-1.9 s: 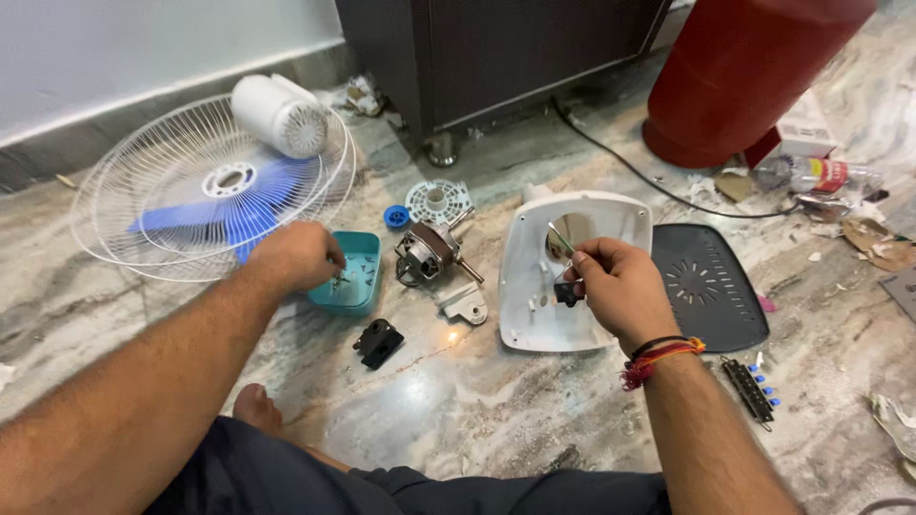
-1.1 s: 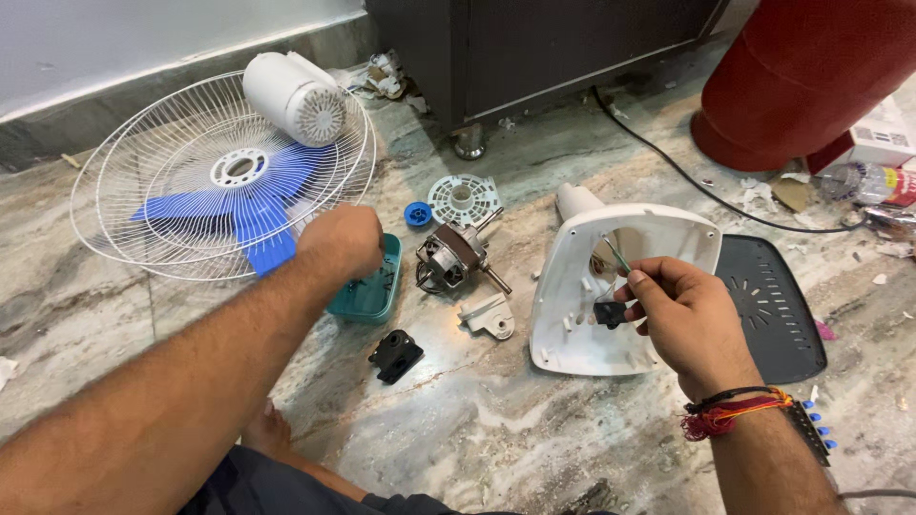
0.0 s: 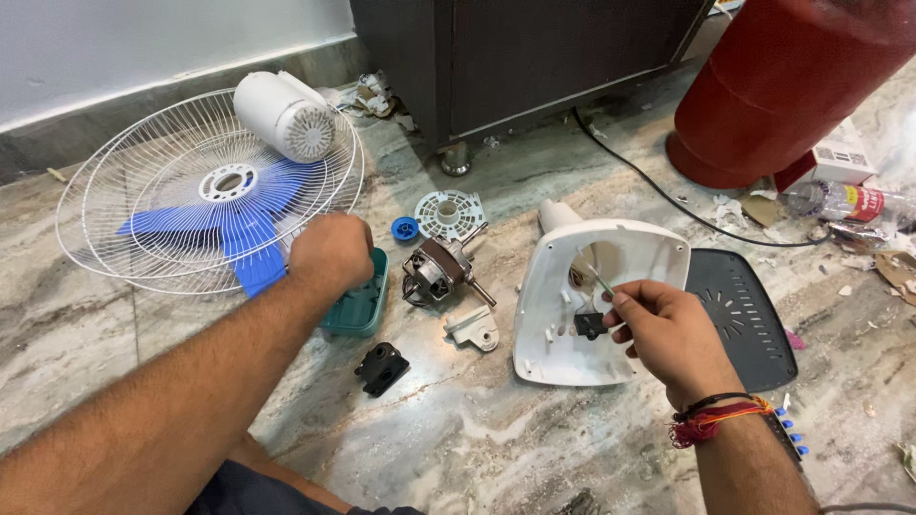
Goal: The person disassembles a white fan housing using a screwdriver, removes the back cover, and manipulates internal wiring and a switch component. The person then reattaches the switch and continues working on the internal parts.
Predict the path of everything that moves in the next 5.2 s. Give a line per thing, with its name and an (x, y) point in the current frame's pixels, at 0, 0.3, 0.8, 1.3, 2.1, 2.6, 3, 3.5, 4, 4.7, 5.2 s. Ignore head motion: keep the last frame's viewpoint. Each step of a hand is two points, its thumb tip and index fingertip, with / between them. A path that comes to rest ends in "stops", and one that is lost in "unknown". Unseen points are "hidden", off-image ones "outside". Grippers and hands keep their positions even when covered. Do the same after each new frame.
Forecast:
teal plastic screw container: (358, 298) (358, 298) (358, 298) (358, 298) (373, 317) (413, 317) (438, 340) (451, 360) (455, 367) (471, 410) (471, 420)
green-handled screwdriver: (605, 289) (598, 327) (592, 315) (568, 337) (498, 395) (485, 447) stops
metal fan motor: (437, 270) (444, 264) (457, 249) (463, 236) (452, 247) stops
left hand: (358, 269)/(366, 256) (431, 255)/(414, 234) (440, 274)/(433, 236) (461, 260)/(446, 216) (363, 308)/(374, 255) (392, 287)/(404, 265) (415, 305)/(425, 284) (422, 319)/(434, 297) (430, 325)/(442, 306) (464, 354)/(471, 340) (463, 361)/(472, 352)
right hand: (622, 300)/(607, 306) (610, 338)/(604, 346) (601, 325)/(594, 333) (573, 356)/(580, 353) (508, 416)/(521, 401) (499, 359)/(506, 356) (483, 360)/(484, 351) (485, 372)/(484, 352) (486, 389)/(483, 347) (501, 372)/(499, 373) (492, 384)/(493, 386)

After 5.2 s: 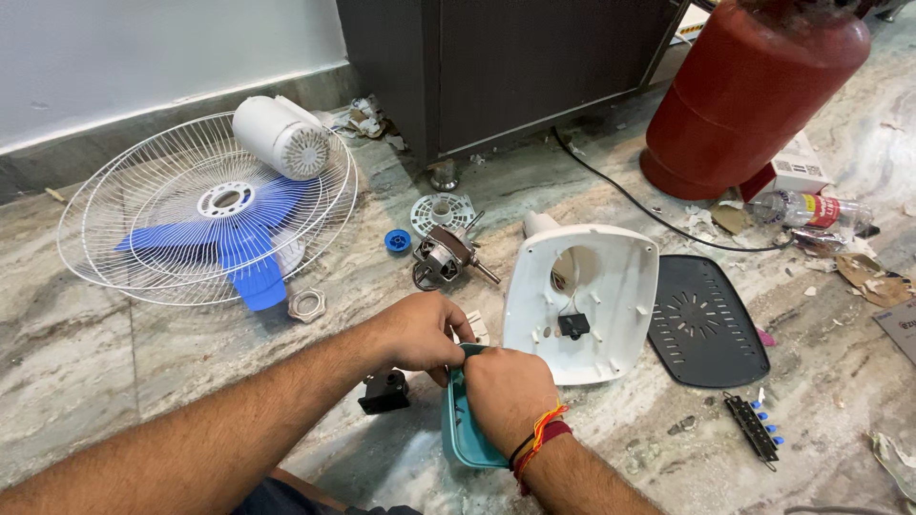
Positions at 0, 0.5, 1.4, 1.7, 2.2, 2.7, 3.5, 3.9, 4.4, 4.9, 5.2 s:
teal plastic screw container: (467, 412) (449, 373) (382, 323) (370, 308) stops
white fan base housing: (581, 302) (581, 302) (581, 302) (581, 302) (581, 302) (581, 302) (576, 279) stops
small black wired switch component: (572, 325) (572, 325) (572, 325) (572, 325) (569, 307) (565, 289) (554, 271) (554, 270) (556, 275) stops
left hand: (457, 361)/(465, 353) (431, 330)/(436, 320) (398, 272)/(400, 254) (503, 344)/(489, 342) (518, 329)/(514, 323) (536, 304)/(547, 267) (547, 291)/(539, 260) (533, 283)/(537, 267) (539, 292)/(541, 270) stops
right hand: (484, 384)/(486, 386) (489, 343)/(490, 333) (607, 355)/(610, 354) (597, 337)/(597, 336) (543, 335)/(539, 334) (579, 292)/(570, 287) (571, 282)/(566, 275) (569, 281)/(564, 275) (571, 285)/(566, 281) stops

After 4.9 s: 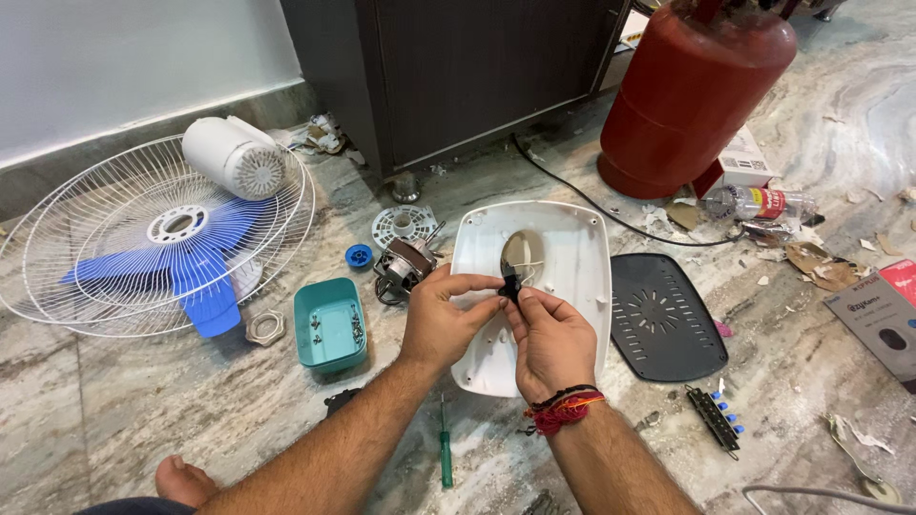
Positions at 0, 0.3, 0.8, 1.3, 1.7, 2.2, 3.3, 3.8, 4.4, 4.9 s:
green-handled screwdriver: (444, 446) (444, 446) (444, 446) (444, 446) (444, 446) (444, 446) (444, 446) (444, 446) (487, 382) (535, 310)
white fan base housing: (530, 290) (529, 289) (526, 291) (526, 289) (526, 289) (525, 289) (525, 291) (514, 280) stops
small black wired switch component: (510, 286) (509, 284) (506, 282) (505, 279) (504, 276) (504, 273) (503, 276) (494, 273) stops
left hand: (498, 302)/(498, 282) (498, 301)/(498, 280) (497, 300)/(495, 280) (495, 299)/(494, 279) (495, 298)/(495, 279) (495, 300)/(495, 281) (498, 300)/(496, 286) (489, 286)/(484, 272) stops
right hand: (531, 293)/(525, 291) (529, 291)/(523, 290) (533, 288)/(534, 289) (514, 299)/(516, 297) (509, 296)/(509, 293) (503, 294)/(506, 287) (510, 289)/(512, 279) (475, 406)/(496, 413) (470, 426)/(485, 419) (528, 310)/(536, 302)

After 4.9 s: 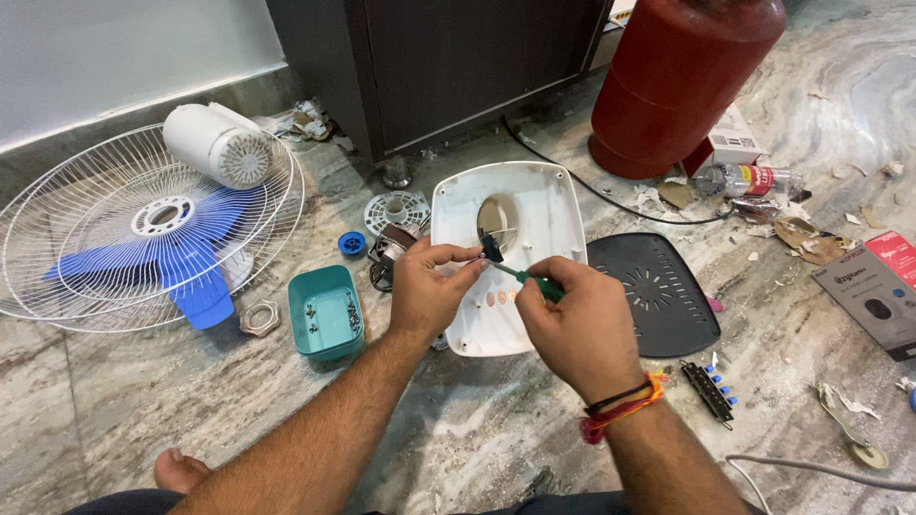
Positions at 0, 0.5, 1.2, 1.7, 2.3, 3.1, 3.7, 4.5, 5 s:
green-handled screwdriver: (532, 280) (525, 276) (520, 278) (512, 275) (504, 268) (517, 276) (514, 284) stops
left hand: (483, 265)/(479, 251) (483, 266)/(480, 253) (483, 267)/(481, 254) (487, 269)/(484, 255) (489, 275)/(486, 262) (489, 275)/(486, 262) (488, 279)/(486, 264) stops
right hand: (525, 283)/(531, 277) (515, 284)/(526, 274) (508, 283)/(519, 275) (502, 281)/(501, 268) (511, 269)/(525, 285) (511, 281)/(534, 274) (509, 290)/(532, 287) (510, 288)/(518, 290) (510, 293)/(517, 296)

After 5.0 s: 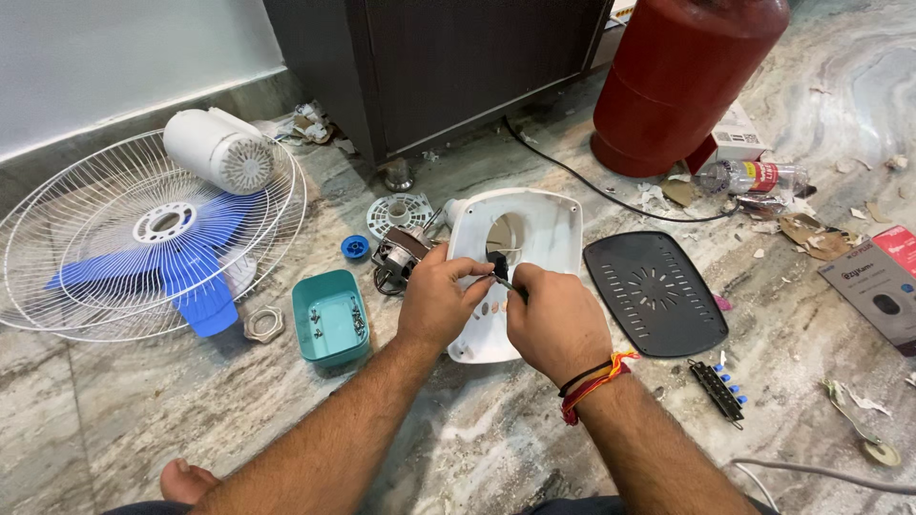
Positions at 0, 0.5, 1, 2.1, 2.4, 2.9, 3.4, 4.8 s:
green-handled screwdriver: (515, 289) (520, 292) (519, 293) (544, 295) (535, 295) (530, 297) (526, 293) (516, 291)
right hand: (515, 294)/(522, 297) (522, 295)/(526, 296) (520, 302)/(524, 299) (534, 293)/(542, 292) (528, 298)/(535, 296) (524, 297)/(527, 292) (524, 299)/(528, 296) (524, 289)/(535, 300)

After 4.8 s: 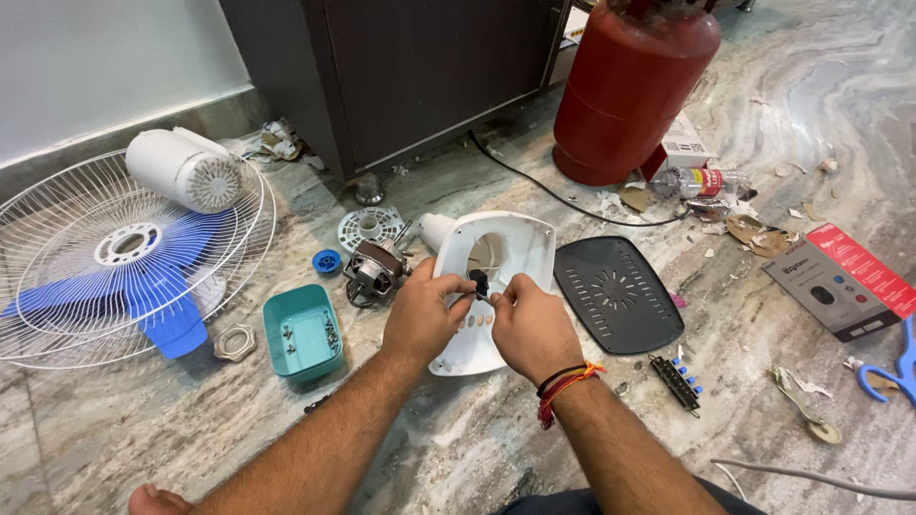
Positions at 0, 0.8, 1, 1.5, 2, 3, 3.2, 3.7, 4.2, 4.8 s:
green-handled screwdriver: (490, 299) (511, 305) (512, 308) (512, 305) (512, 305) (511, 306) (510, 305) (497, 303) stops

